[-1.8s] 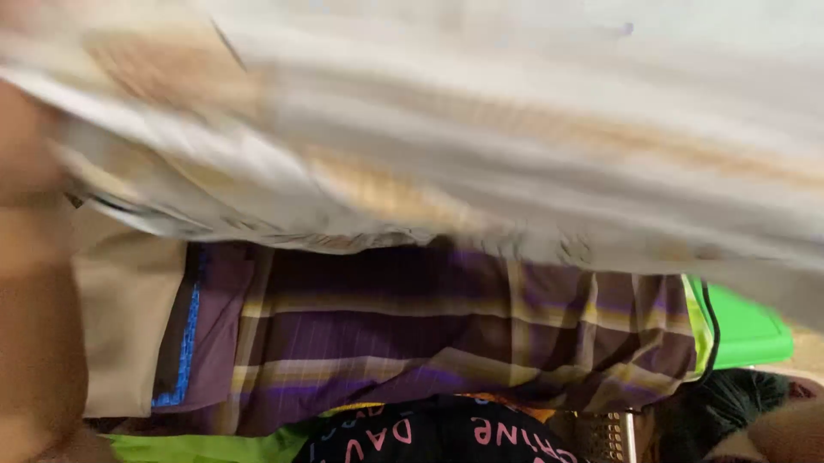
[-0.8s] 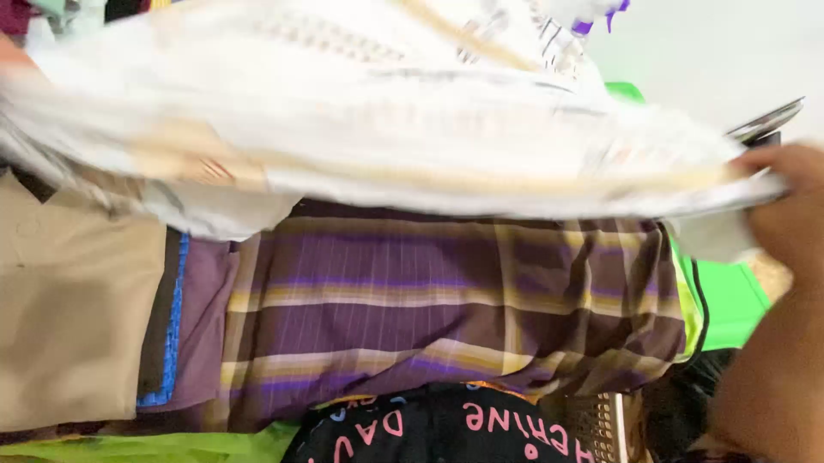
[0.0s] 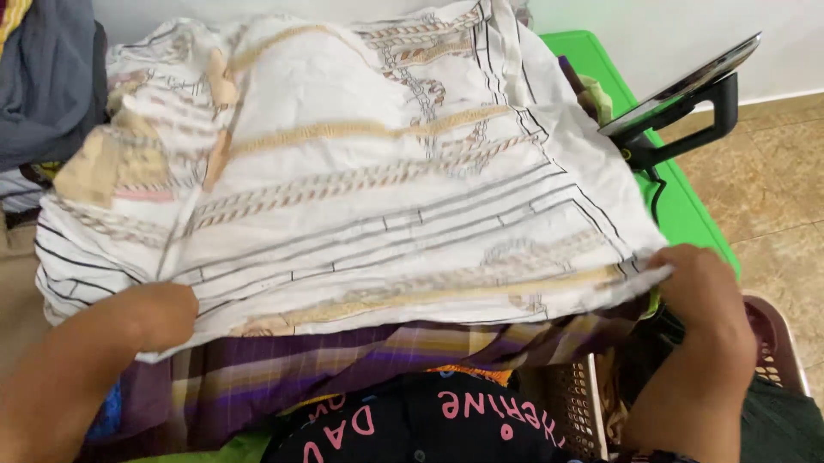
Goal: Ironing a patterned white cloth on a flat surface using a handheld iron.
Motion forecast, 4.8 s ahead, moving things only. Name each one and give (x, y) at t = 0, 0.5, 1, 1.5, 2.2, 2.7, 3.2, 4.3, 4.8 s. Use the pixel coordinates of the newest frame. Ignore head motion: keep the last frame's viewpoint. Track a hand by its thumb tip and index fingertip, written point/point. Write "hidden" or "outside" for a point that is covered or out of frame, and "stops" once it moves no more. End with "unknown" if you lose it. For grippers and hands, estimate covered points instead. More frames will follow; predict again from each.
white rope-patterned cloth: (354, 186) (358, 180) (337, 171) (352, 179) stops
black clothes iron: (680, 109) (680, 109) (680, 109) (680, 109) (680, 109) (786, 128) (413, 213) (505, 137) (457, 143)
left hand: (179, 323)/(176, 324) (300, 117)/(283, 95) (282, 99)/(245, 34) (339, 179)/(318, 131) (331, 168)/(307, 127) (332, 167)/(308, 127) (308, 173)/(301, 150) (294, 169)/(300, 140) (292, 169)/(296, 142)
right hand: (675, 260)/(666, 256) (533, 103)/(556, 87) outside (472, 165)/(484, 128) (705, 175)/(739, 160) (803, 126)/outside (423, 208)/(421, 189) (524, 127)/(525, 112) (484, 127)/(484, 118)

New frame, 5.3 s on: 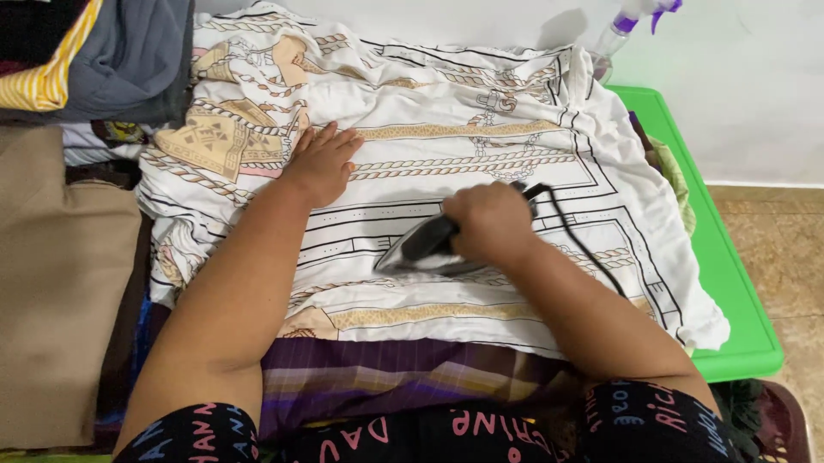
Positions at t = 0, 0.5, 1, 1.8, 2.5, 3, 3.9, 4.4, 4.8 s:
black clothes iron: (448, 240) (568, 170) (467, 204) (483, 192) (461, 218) (634, 162) (556, 179) (552, 165) (437, 165)
left hand: (349, 166)/(359, 139) (346, 165)/(358, 138) (345, 164)/(354, 138) (348, 165)/(357, 138) (348, 166)/(356, 140) (349, 165)/(357, 138) (347, 168)/(353, 141) (301, 176)/(301, 147) (275, 138)/(283, 124)
right hand: (453, 225)/(455, 213) (580, 156)/(580, 135) (473, 192)/(476, 183) (489, 182)/(488, 174) (468, 213)/(463, 199) (649, 146)/(654, 141) (563, 169)/(563, 157) (562, 152)/(570, 141) (445, 149)/(445, 137)

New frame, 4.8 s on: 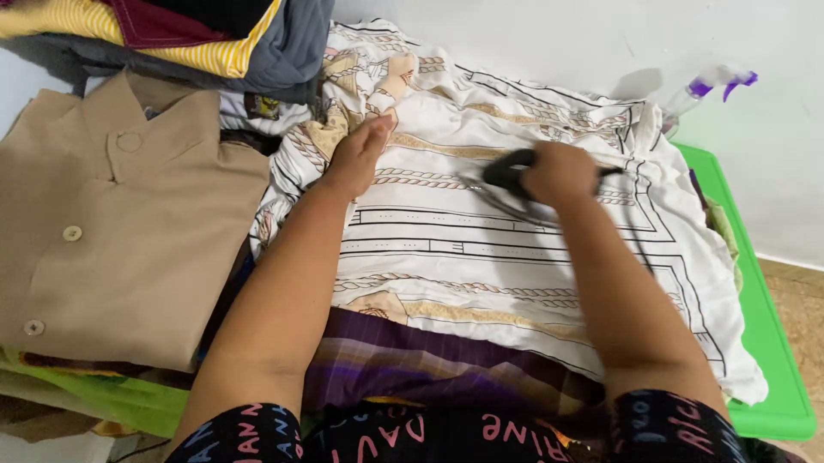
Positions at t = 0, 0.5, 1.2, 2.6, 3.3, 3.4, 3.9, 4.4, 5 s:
black clothes iron: (525, 186) (572, 183) (531, 246) (488, 316) (466, 314) (466, 313) (554, 287) (558, 280) (445, 300)
left hand: (386, 132)/(392, 122) (385, 131)/(392, 122) (397, 159)/(395, 146) (429, 190)/(429, 174) (366, 309)/(370, 304) (359, 311)/(364, 310) (359, 338)/(364, 341) (357, 339)/(364, 338) (330, 312)/(340, 300)
right hand: (532, 174)/(532, 163) (582, 167)/(588, 160) (547, 239)/(550, 226) (505, 309)/(507, 299) (485, 311)/(489, 300) (488, 313)/(493, 301) (563, 288)/(572, 274) (567, 272)/(577, 261) (457, 298)/(456, 282)

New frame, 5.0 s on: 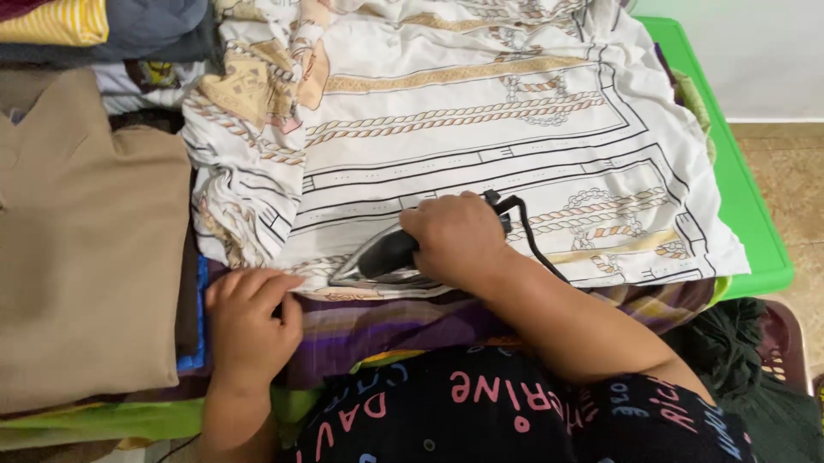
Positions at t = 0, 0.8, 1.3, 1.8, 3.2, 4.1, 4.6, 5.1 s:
white rope-patterned cloth: (457, 148) (484, 130) stops
black clothes iron: (409, 253) (547, 230) (699, 225) (622, 265) (495, 115) (527, 98) (568, 102) (571, 83)
left hand: (288, 295)/(296, 280) (432, 214)/(432, 188) (403, 167)/(395, 120) (399, 170)/(394, 119) (386, 89)/(387, 67) (376, 95)/(382, 72) (380, 98)/(385, 74) (362, 82)/(355, 40)
right hand: (422, 248)/(417, 232) (564, 229)/(565, 215) (733, 209)/(737, 209) (647, 260)/(654, 247) (501, 100)/(500, 89) (538, 91)/(533, 78) (581, 95)/(583, 81) (585, 68)/(586, 57)

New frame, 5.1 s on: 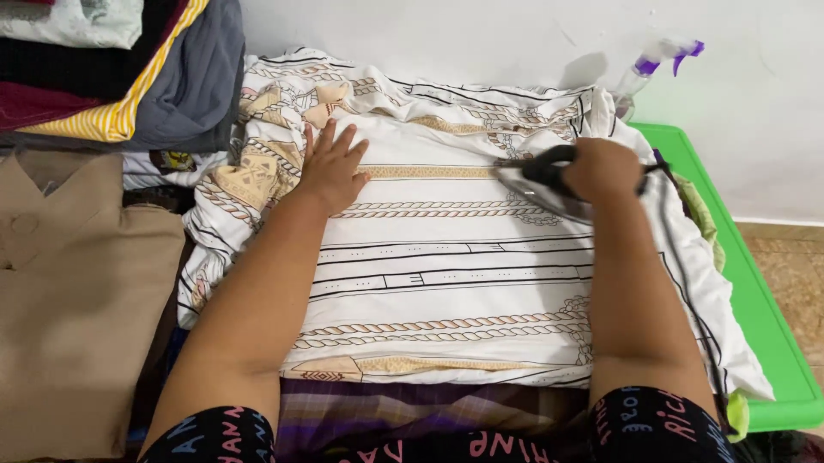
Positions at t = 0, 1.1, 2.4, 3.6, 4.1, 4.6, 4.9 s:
black clothes iron: (560, 183) (543, 191) (526, 185) (600, 191) (470, 220) (531, 188) (396, 168)
left hand: (367, 175)/(364, 140) (367, 176)/(365, 142) (372, 178)/(369, 144) (374, 178)/(372, 145) (367, 178)/(365, 145) (340, 141)/(338, 113) (313, 165)/(310, 149)
right hand: (571, 170)/(573, 160) (554, 184)/(552, 172) (535, 180)/(536, 170) (615, 181)/(617, 173) (482, 212)/(479, 199) (544, 175)/(547, 165) (404, 151)/(409, 142)

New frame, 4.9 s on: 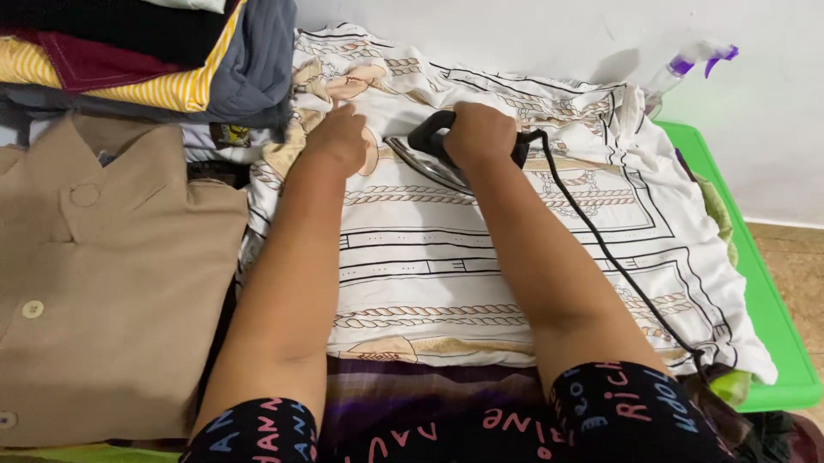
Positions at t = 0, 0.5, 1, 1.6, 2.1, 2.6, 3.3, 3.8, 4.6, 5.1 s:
white rope-patterned cloth: (496, 219) (496, 219) (496, 219) (496, 219) (496, 219) (496, 219) (496, 219) (483, 216) (477, 204) (477, 204)
black clothes iron: (448, 152) (593, 187) (437, 174) (463, 184) (555, 187) (421, 189) (577, 185) (561, 179) (556, 242) (624, 228)
left hand: (365, 145)/(361, 129) (359, 131)/(361, 108) (354, 127)/(357, 112) (351, 127)/(358, 114) (350, 126)/(356, 113) (351, 127)/(358, 113) (350, 129)/(358, 115) (375, 150)/(357, 113) (449, 230)/(447, 189) (383, 224)/(380, 189)
right hand: (458, 135)/(463, 127) (601, 175)/(604, 166) (445, 162)/(448, 153) (475, 171)/(475, 161) (567, 171)/(570, 161) (437, 176)/(438, 169) (590, 173)/(594, 164) (572, 170)/(575, 160) (573, 238)/(576, 225) (634, 220)/(643, 206)

